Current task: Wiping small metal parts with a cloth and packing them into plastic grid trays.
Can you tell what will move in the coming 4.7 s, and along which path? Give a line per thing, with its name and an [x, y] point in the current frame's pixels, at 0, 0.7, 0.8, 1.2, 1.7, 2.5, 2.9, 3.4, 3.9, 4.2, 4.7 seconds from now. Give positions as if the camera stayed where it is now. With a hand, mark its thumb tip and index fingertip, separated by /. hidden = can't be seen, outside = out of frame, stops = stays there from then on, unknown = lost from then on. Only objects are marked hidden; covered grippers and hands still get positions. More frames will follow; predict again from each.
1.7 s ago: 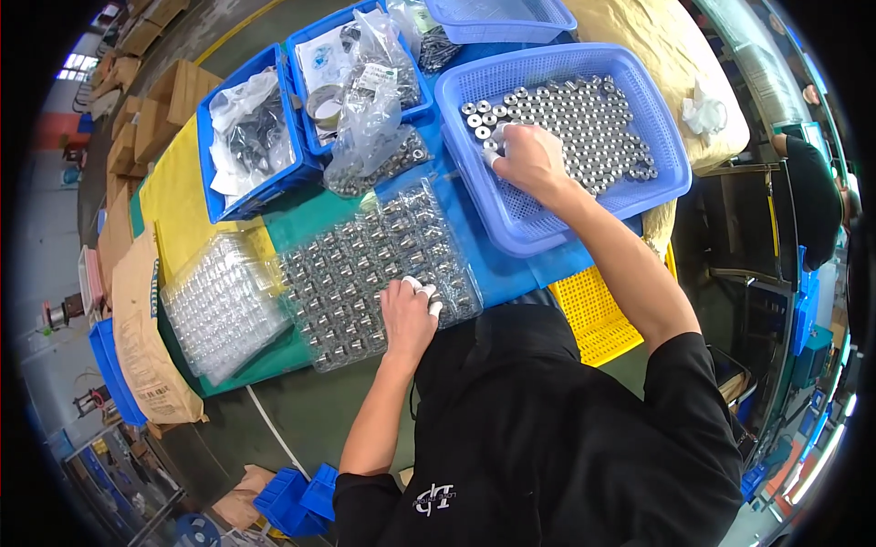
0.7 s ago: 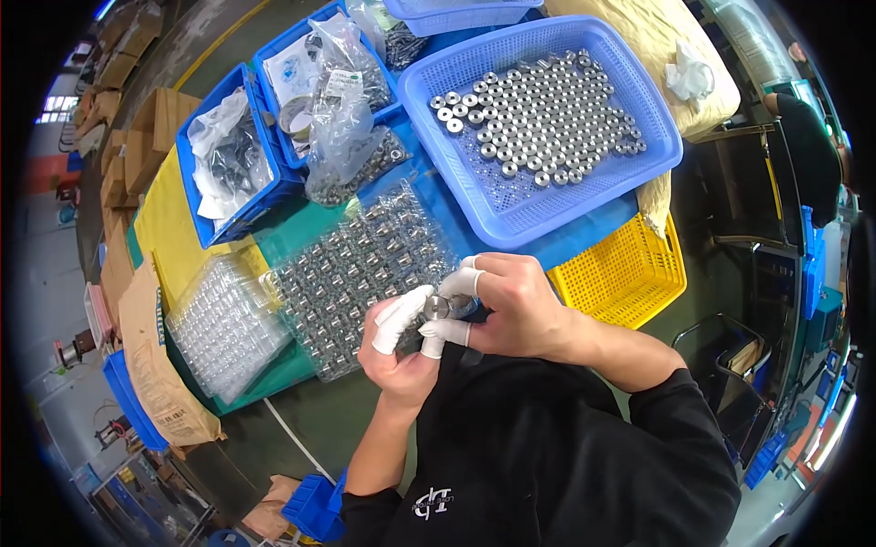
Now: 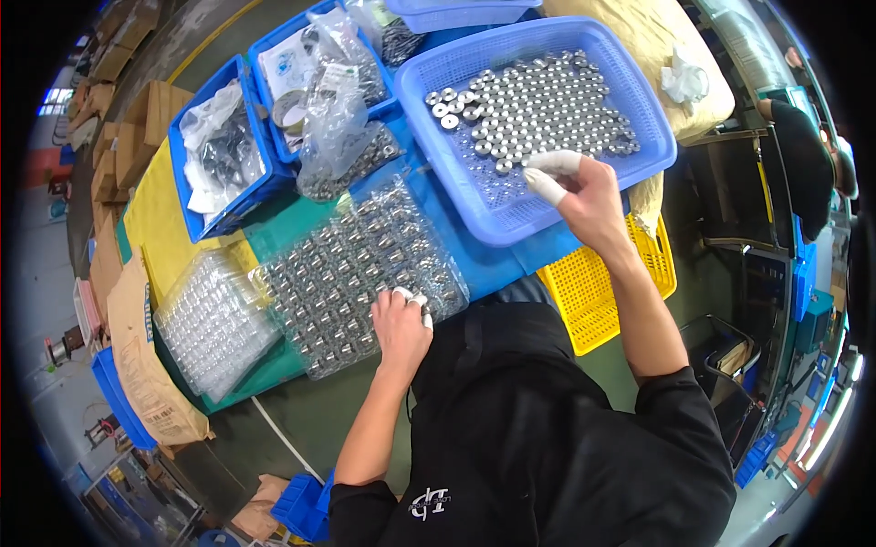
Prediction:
small round metal parts: hidden hidden hidden hidden hidden [455, 143] [476, 175] [490, 270] [536, 263] [540, 274] [517, 275]
left hand: [424, 319]/[420, 301] [430, 317]/[419, 302] [430, 317]/[418, 302] [433, 316]/[419, 300] [434, 318]/[423, 301] [431, 318]/[419, 300] [438, 244]/[418, 212] [484, 290]/[490, 271] [391, 202]/[383, 186] stops
right hand: [529, 177]/[531, 166] [449, 130]/[439, 112] [449, 129]/[439, 111] [458, 137]/[452, 128] [455, 143]/[452, 131] [454, 139]/[459, 131] [479, 182]/[469, 170] [501, 284]/[485, 264] [533, 252]/[524, 225] [542, 264]/[532, 238] [519, 265]/[509, 244]

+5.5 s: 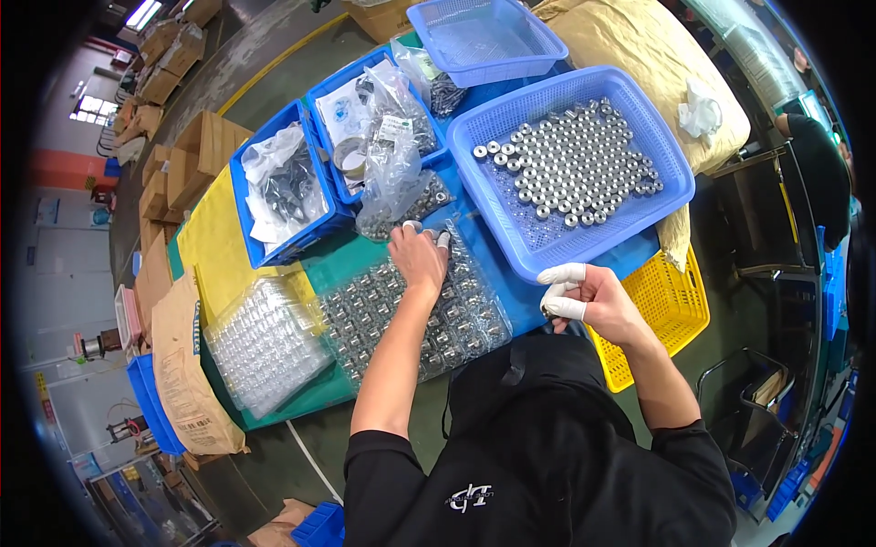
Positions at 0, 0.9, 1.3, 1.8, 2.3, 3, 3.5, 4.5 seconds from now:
small round metal parts: [549, 312] [549, 313] [549, 312] [531, 309] [515, 306] [439, 249] hidden hidden
small round metal parts: hidden hidden hidden hidden hidden hidden [482, 153] [491, 199]
left hand: [443, 240]/[430, 236] [435, 236]/[427, 235] [435, 246]/[426, 237] [461, 248]/[449, 234] [514, 325]/[505, 307] [452, 258]/[444, 245] [447, 291]/[438, 277] [455, 313]/[434, 292]
right hand: [550, 301]/[540, 282] [549, 303]/[541, 286] [549, 302]/[538, 284] [542, 308]/[535, 283] [506, 318]/[505, 280] [552, 255]/[551, 238] [488, 161]/[480, 143] [498, 210]/[485, 192]

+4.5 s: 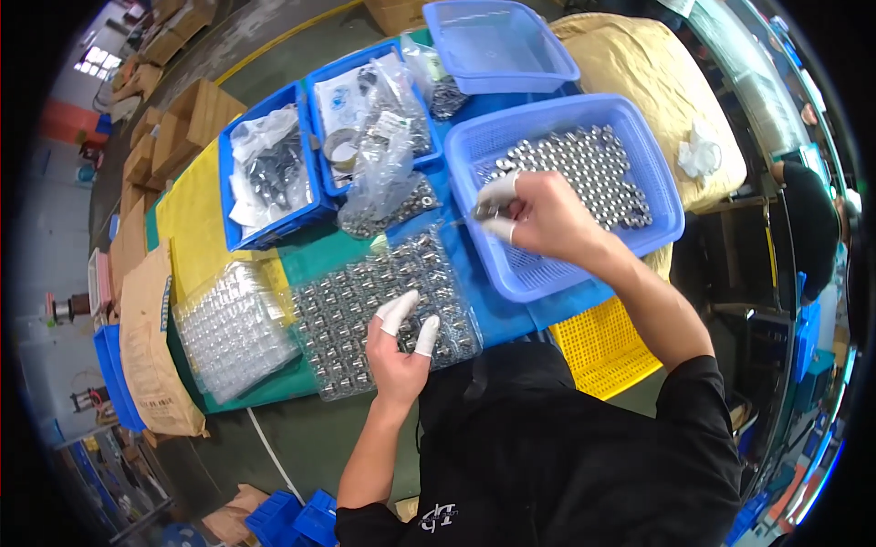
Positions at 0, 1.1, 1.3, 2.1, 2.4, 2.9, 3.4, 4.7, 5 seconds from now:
small round metal parts: [486, 211] [526, 315] [529, 318] [500, 336] [439, 316] [439, 286] hidden hidden hidden
left hand: [433, 320]/[414, 297] [424, 305]/[416, 291] [438, 283]/[431, 268] [499, 359]/[499, 331] [454, 317]/[446, 302] [446, 297]/[440, 281] [427, 321]/[419, 307] [435, 332]/[428, 323] [434, 335]/[428, 325]
right hand: [491, 224]/[481, 203] [518, 329]/[513, 299] [523, 330]/[522, 300] [495, 345]/[497, 313] [493, 325]/[499, 291] [556, 250]/[557, 234] [528, 232]/[529, 220] [530, 243]/[534, 225] [524, 247]/[528, 227]

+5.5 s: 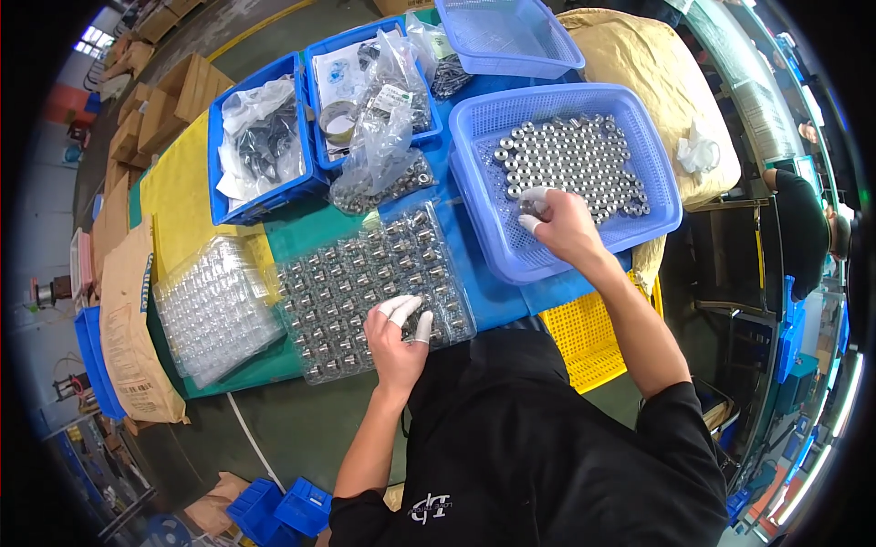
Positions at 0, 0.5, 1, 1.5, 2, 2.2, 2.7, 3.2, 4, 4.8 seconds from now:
small round metal parts: [530, 206] [494, 323] [435, 298] hidden hidden hidden hidden hidden hidden hidden
left hand: [426, 315]/[418, 302] [490, 339]/[492, 307] [444, 302]/[440, 285] [463, 326]/[452, 296] [475, 356]/[474, 335] [451, 325]/[449, 308] [446, 317]/[442, 302] [444, 327]/[437, 310] [441, 327]/[433, 311] [447, 295]/[428, 273]
right hand: [526, 219]/[525, 201] [504, 342]/[489, 321] [520, 334]/[516, 306] [508, 345]/[503, 308] [474, 351]/[474, 316] [506, 308]/[508, 279] [583, 220]/[580, 212] [504, 192]/[527, 194] [496, 205]/[502, 201] [483, 203]/[482, 199]

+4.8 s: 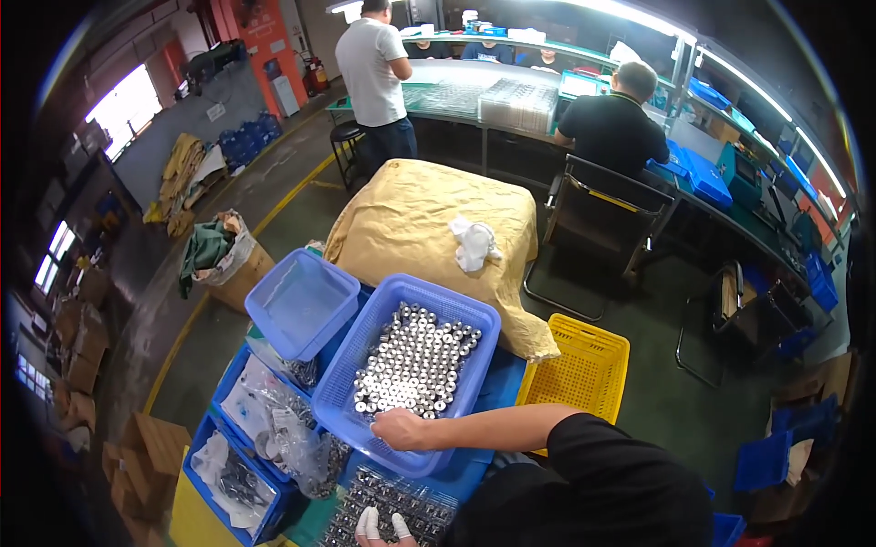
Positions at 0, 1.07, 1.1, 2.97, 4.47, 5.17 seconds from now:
left hand: [397, 514]/[375, 511] [434, 528]/[420, 521] [433, 527]/[420, 522] outside outside outside
right hand: [387, 435]/[386, 432] [455, 508]/[439, 499] [452, 499]/[436, 488] [426, 404]/[415, 385] outside outside

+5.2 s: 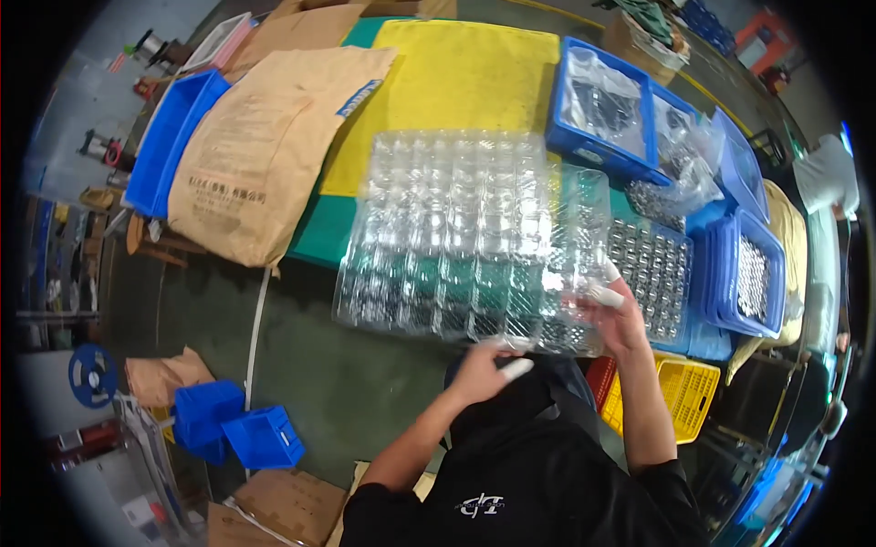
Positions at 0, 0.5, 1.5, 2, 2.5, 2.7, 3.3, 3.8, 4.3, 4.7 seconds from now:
clear plastic grid tray: [472, 253] [606, 316] [622, 298] [617, 276] stops
small round metal parts: hidden hidden hidden hidden hidden hidden hidden hidden [737, 289] [567, 211]
left hand: [520, 356]/[527, 349] [499, 296]/[510, 302] [551, 281]/[546, 277] [565, 266]/[539, 253] [558, 265]/[536, 249] [582, 275]/[568, 243] [679, 294]/[682, 270] [711, 284]/[709, 276] [741, 299]/[737, 287] [574, 219]/[568, 201]
right hand: [598, 291]/[592, 249] [694, 346]/[687, 313] [678, 334]/[681, 324] [676, 309]/[680, 300] [676, 305]/[677, 298] [673, 307]/[682, 298] [745, 305]/[747, 299] [723, 303]/[722, 301] [726, 311]/[725, 302] [726, 311]/[727, 302]

